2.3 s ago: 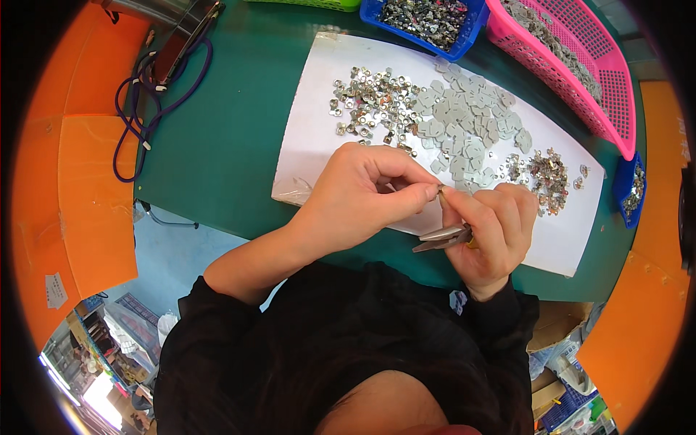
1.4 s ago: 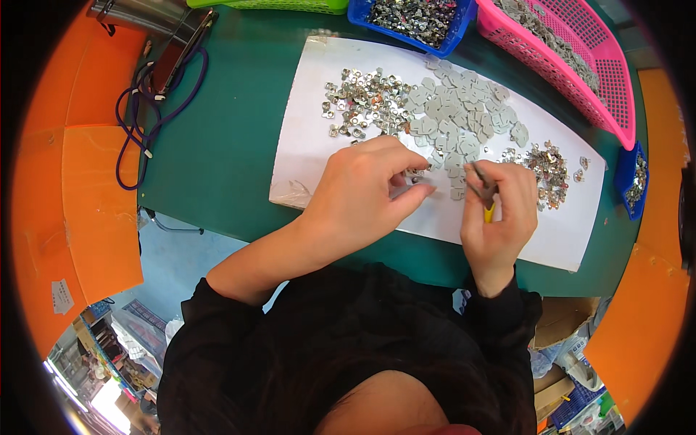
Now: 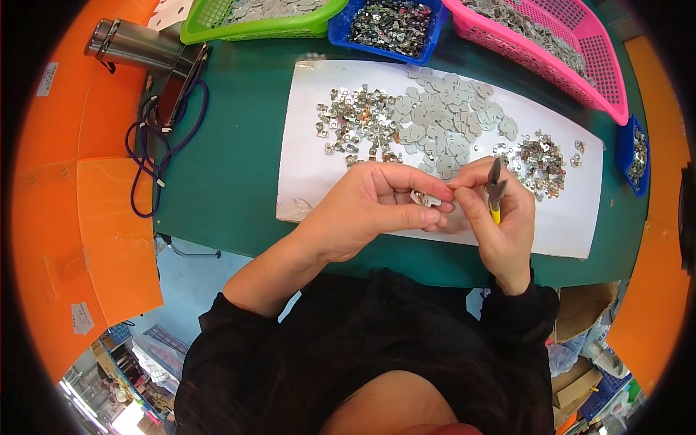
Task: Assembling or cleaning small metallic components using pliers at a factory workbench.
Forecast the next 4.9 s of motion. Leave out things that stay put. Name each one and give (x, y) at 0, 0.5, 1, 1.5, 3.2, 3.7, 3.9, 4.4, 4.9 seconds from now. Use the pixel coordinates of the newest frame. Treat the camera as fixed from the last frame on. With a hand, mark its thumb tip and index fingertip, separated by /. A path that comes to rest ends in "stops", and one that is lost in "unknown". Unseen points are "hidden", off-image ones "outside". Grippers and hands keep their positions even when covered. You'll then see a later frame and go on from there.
yellow-handled pliers: (495, 191) (501, 194) (470, 215) (471, 196) (465, 203) (465, 203) (472, 203) (456, 212) (453, 213)
grey disc with metal clip: (425, 199) (440, 204) (437, 236) (432, 230) (415, 202) (421, 201) (415, 181) (411, 192) (412, 196)
left hand: (432, 207)/(447, 195) (426, 211)/(436, 204) (409, 221)/(429, 222) (408, 218)/(422, 211) (412, 198)/(424, 183) (416, 192)/(430, 180) (404, 179)/(418, 172) (411, 187)/(420, 185) (409, 193)/(414, 193)
right hand: (456, 195)/(459, 187) (457, 202)/(459, 200) (451, 239)/(459, 229) (441, 227)/(448, 223) (481, 204)/(474, 164) (475, 204)/(477, 176) (460, 210)/(469, 192) (464, 201)/(458, 250) (456, 208)/(464, 248)

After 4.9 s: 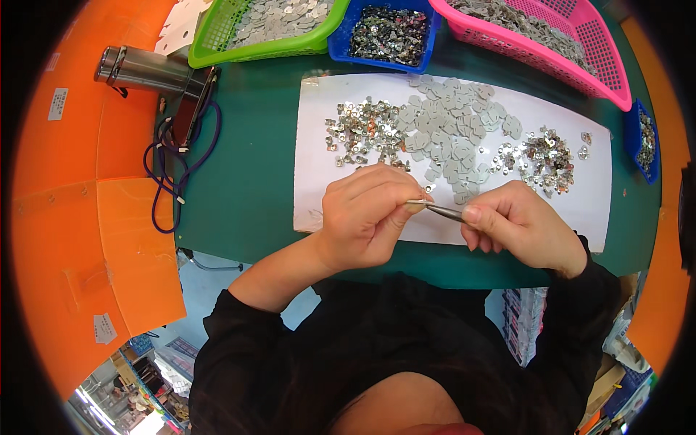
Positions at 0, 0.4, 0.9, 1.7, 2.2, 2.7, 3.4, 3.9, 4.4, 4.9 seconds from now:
yellow-handled pliers: (460, 215) (461, 208) (467, 196) (466, 194) (463, 193) (460, 191) (532, 154) (609, 105) (593, 153) (537, 191)
grey disc with metal clip: (419, 202) (421, 177) (432, 175) (432, 173) (430, 173) (428, 169) (510, 125) hidden hidden hidden
left hand: (416, 199)/(421, 199) (414, 177)/(414, 182) (425, 179)/(426, 193) (425, 179)/(427, 192) (430, 182)/(430, 186) (426, 173)/(431, 186) (413, 168)/(425, 144) (417, 188)/(432, 174) (393, 173)/(399, 165) (419, 198)/(420, 187)
right hand: (462, 211)/(474, 249) (474, 208)/(485, 217) (478, 200)/(487, 224) (471, 200)/(481, 215) (468, 202)/(483, 216) (468, 196)/(480, 215) (536, 165)/(533, 171) (602, 97)/(613, 111) (585, 154)/(593, 152) (528, 183)/(534, 175)

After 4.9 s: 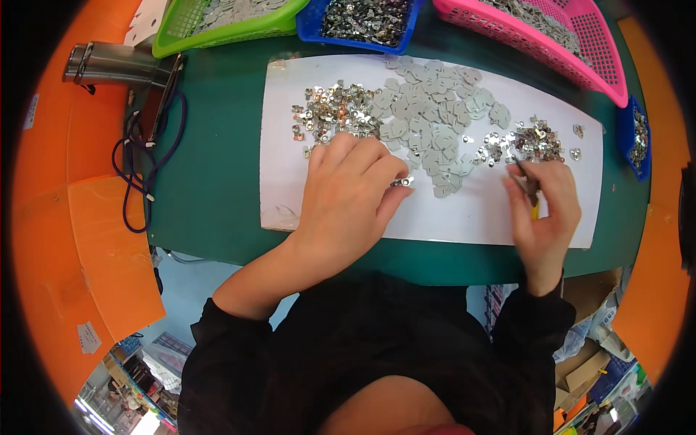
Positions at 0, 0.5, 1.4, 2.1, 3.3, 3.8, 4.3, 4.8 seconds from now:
yellow-handled pliers: (530, 187) (497, 208) (499, 211) (523, 220) (493, 236) (472, 259) (462, 274) (477, 286)
grey disc with metal clip: hidden hidden hidden (436, 167) (446, 202) (446, 208) (435, 227) (437, 241)
small shiny metal clip: (402, 182) (421, 185) (457, 193) hidden hidden hidden hidden hidden
left hand: (400, 189)/(401, 178) (411, 188)/(413, 179) (448, 189)/(457, 180) (428, 175)/(437, 159) (430, 223)/(451, 184) (434, 231)/(445, 187) (433, 251)/(425, 217) (427, 245)/(434, 239)
right hand: (520, 177)/(527, 169) (478, 199)/(478, 187) (459, 206)/(466, 191) (485, 192)/(499, 186) (446, 219)/(460, 202) (456, 218)/(468, 210) (452, 232)/(452, 217) (442, 246)/(453, 233)

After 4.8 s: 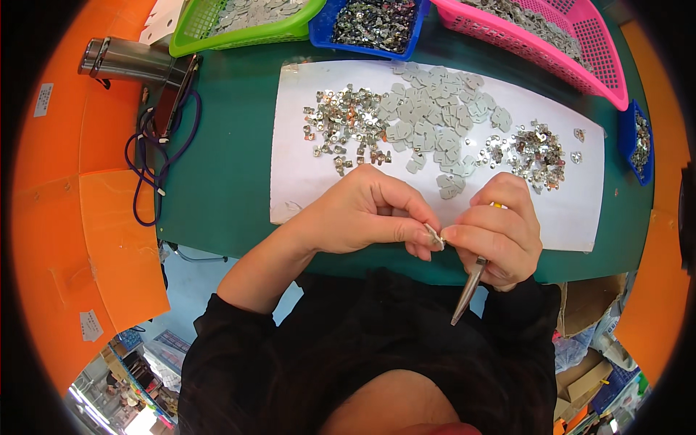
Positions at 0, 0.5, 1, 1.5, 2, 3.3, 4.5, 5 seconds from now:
yellow-handled pliers: (474, 279) (469, 243) (472, 209) (469, 209) (466, 220) (474, 210) (461, 203) (458, 201)
grey disc with metal clip: (435, 236) (430, 200) (429, 210) (427, 205) (423, 197) (424, 191) (421, 189) (418, 184)
left hand: (426, 240)/(432, 235) (413, 205)/(427, 192) (414, 210)/(430, 195) (412, 201)/(432, 187) (395, 190)/(417, 181) (412, 185)/(417, 190) stops
right hand: (441, 241)/(450, 227) (450, 221)/(455, 196) (477, 217)/(480, 167) (481, 214)/(476, 176) (451, 232)/(467, 224) (457, 226)/(473, 207) (456, 216)/(472, 215) (451, 215)/(470, 214)

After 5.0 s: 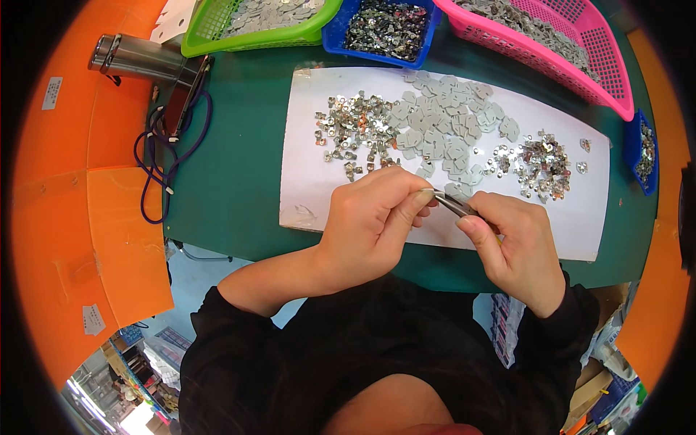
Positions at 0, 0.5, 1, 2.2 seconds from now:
yellow-handled pliers: (465, 210) (464, 214) (528, 187) (530, 171)
grey disc with metal clip: (427, 192) (425, 194) (405, 168) (466, 193)
left hand: (421, 191)/(426, 198) (417, 194)/(430, 201) (388, 154)/(390, 160) (459, 201)/(463, 163)
right hand: (458, 223)/(476, 223) (451, 225)/(474, 220) (513, 187)/(525, 172) (493, 170)/(498, 170)

